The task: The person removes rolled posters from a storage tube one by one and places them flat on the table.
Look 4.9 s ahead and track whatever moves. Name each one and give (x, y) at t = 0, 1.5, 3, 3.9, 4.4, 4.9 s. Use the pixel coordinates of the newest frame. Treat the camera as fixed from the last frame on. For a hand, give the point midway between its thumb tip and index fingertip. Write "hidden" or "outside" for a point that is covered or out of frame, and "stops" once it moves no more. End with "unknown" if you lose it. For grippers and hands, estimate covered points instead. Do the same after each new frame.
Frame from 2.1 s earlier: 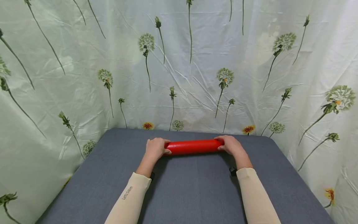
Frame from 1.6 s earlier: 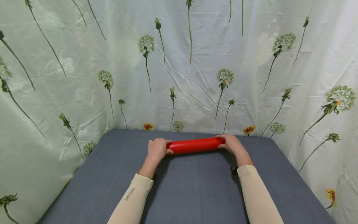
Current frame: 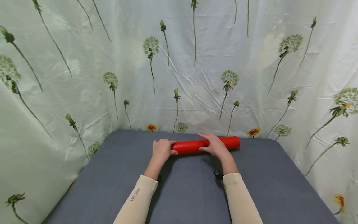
red storage tube: (201, 146) (208, 146) (208, 146) stops
left hand: (175, 149) (182, 150) (167, 147) (165, 153) stops
right hand: (198, 142) (183, 151) (184, 150) stops

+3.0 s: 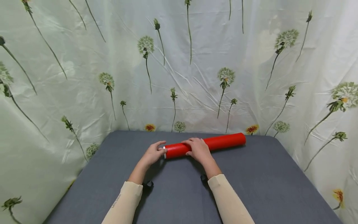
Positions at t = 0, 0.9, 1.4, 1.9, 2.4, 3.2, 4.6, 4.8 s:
red storage tube: (206, 145) (206, 145) (206, 145) (208, 145) (210, 145) (212, 145) stops
left hand: (164, 147) (163, 152) (162, 153) stops
right hand: (182, 149) (182, 149) (182, 149) (185, 149) (186, 149) (189, 149) stops

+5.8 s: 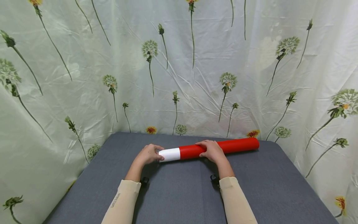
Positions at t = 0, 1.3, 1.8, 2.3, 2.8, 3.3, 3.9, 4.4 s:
red storage tube: (219, 148) hidden (220, 148) (220, 148) (223, 148) (225, 148) (227, 149) (229, 149)

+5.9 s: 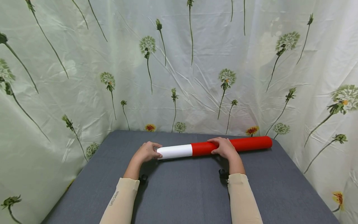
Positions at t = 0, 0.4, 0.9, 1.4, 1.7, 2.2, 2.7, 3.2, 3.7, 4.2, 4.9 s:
red storage tube: (232, 146) (233, 146) (234, 146) (235, 146) (235, 146) (236, 146) (237, 146) stops

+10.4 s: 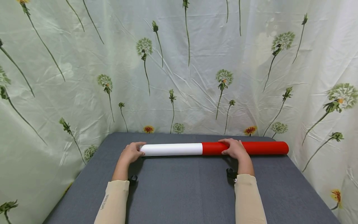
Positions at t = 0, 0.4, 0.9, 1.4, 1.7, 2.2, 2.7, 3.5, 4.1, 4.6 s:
left hand: (142, 149) (141, 149) (139, 149) (137, 149) (136, 149) (133, 149) stops

